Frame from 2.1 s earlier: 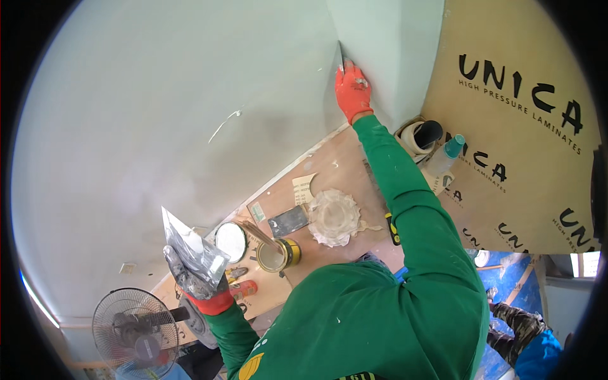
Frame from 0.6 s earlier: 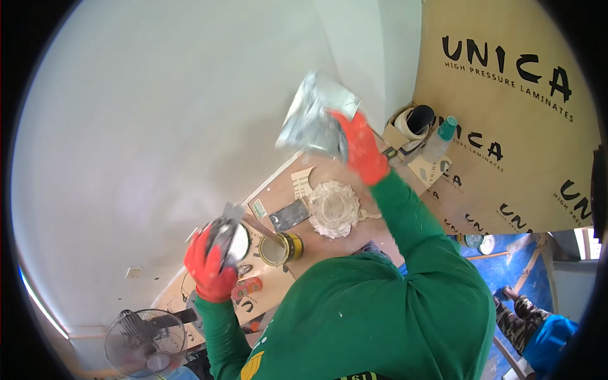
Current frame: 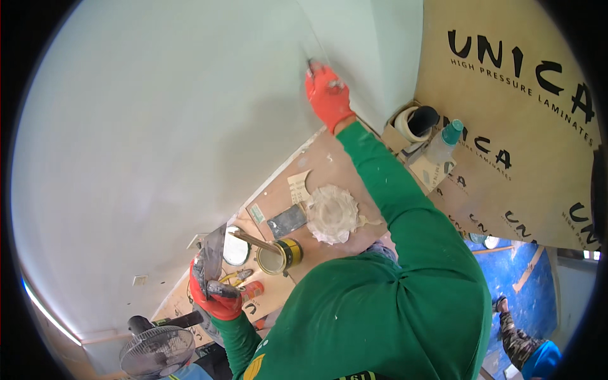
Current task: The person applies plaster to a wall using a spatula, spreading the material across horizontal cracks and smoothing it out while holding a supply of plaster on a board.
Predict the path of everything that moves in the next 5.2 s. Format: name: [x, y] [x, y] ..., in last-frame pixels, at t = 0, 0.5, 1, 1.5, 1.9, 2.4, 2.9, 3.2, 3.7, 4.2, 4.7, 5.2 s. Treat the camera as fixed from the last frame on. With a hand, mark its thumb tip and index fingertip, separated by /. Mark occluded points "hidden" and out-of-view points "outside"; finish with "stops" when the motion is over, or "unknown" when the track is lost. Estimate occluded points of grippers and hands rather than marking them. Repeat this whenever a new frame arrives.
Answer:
metal plaster scraper blade: [308, 61] [274, 66] [192, 185] [326, 66] [295, 58] [196, 183] [206, 314] [308, 111] [299, 95] [262, 70] [182, 189] [243, 274]
metal plaster scraper blade: [213, 253] [209, 272] [198, 312] [206, 291] [207, 289] [202, 305] [187, 250] [188, 279] [208, 271] [203, 294] [197, 316] [244, 305]
left hand: [214, 289]/[193, 263] [201, 299]/[189, 278] [199, 336]/[186, 318] [200, 317]/[187, 299] [198, 315]/[187, 294] [201, 324]/[184, 314] [228, 289]/[202, 272] [203, 284]/[169, 270] [201, 281]/[185, 267] [220, 299]/[184, 296] [212, 318]/[179, 327] [256, 327]/[240, 323]
right hand: [308, 78]/[313, 66] [273, 82]/[279, 69] [204, 199]/[192, 179] [324, 77]/[328, 65] [293, 78]/[299, 66] [210, 194]/[203, 176] [229, 307]/[198, 321] [311, 126]/[305, 113] [308, 101]/[311, 90] [262, 94]/[271, 76] [187, 200]/[181, 186] [269, 312]/[252, 282]

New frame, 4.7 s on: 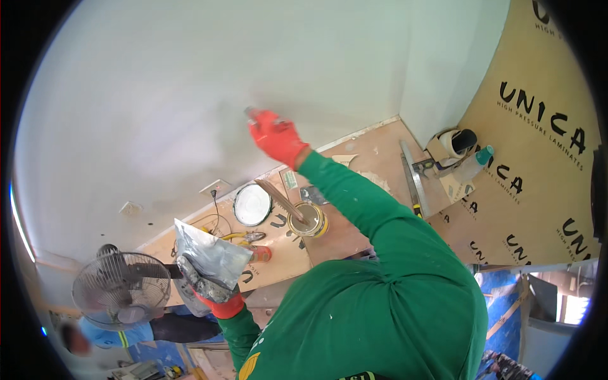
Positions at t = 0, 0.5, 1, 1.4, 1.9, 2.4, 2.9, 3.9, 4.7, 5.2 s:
metal plaster scraper blade: [252, 116] [305, 207] [305, 244] [354, 187] [410, 32] [410, 32] [303, 56] [393, 69] [318, 58] [213, 114]
metal plaster scraper blade: [211, 255] [297, 241] [297, 242] [327, 207] [327, 200] [313, 201] [286, 226] [229, 202] [235, 203] [211, 228]
left hand: [227, 262]/[183, 261] [290, 277]/[286, 261] [294, 252]/[281, 230] [343, 233]/[318, 211] [328, 226]/[326, 204] [303, 224]/[300, 202] [272, 244]/[266, 226] [244, 212]/[209, 192] [225, 204]/[215, 188] [230, 239]/[192, 224]
right hand: [252, 128]/[253, 113] [312, 262]/[311, 219] [328, 264]/[296, 251] [369, 213]/[361, 178] [404, 44]/[408, 41] [406, 39]/[410, 38] [297, 74]/[306, 68] [393, 80]/[393, 66] [316, 77]/[322, 65] [221, 130]/[219, 115]

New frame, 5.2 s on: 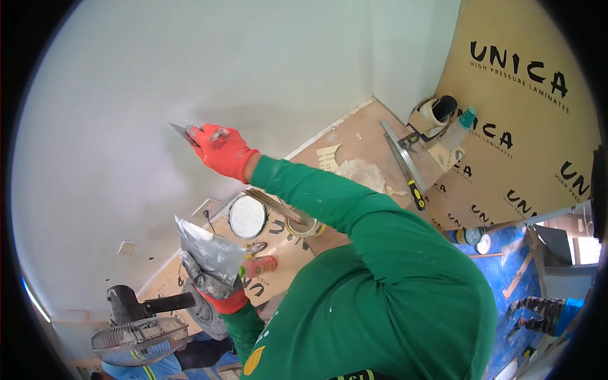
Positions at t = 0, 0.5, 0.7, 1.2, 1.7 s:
metal plaster scraper blade: [185, 134] [272, 176] [348, 121] [349, 167] [293, 199]
metal plaster scraper blade: [209, 251] [202, 248] [207, 236] [325, 185] [265, 254]
left hand: [230, 258]/[188, 252] [194, 249]/[191, 219] [198, 250]/[182, 224] [323, 227]/[322, 202] [231, 256]/[237, 232]
right hand: [197, 149]/[192, 134] [302, 179]/[279, 171] [358, 129]/[348, 110] [360, 180]/[349, 156] [320, 190]/[286, 198]

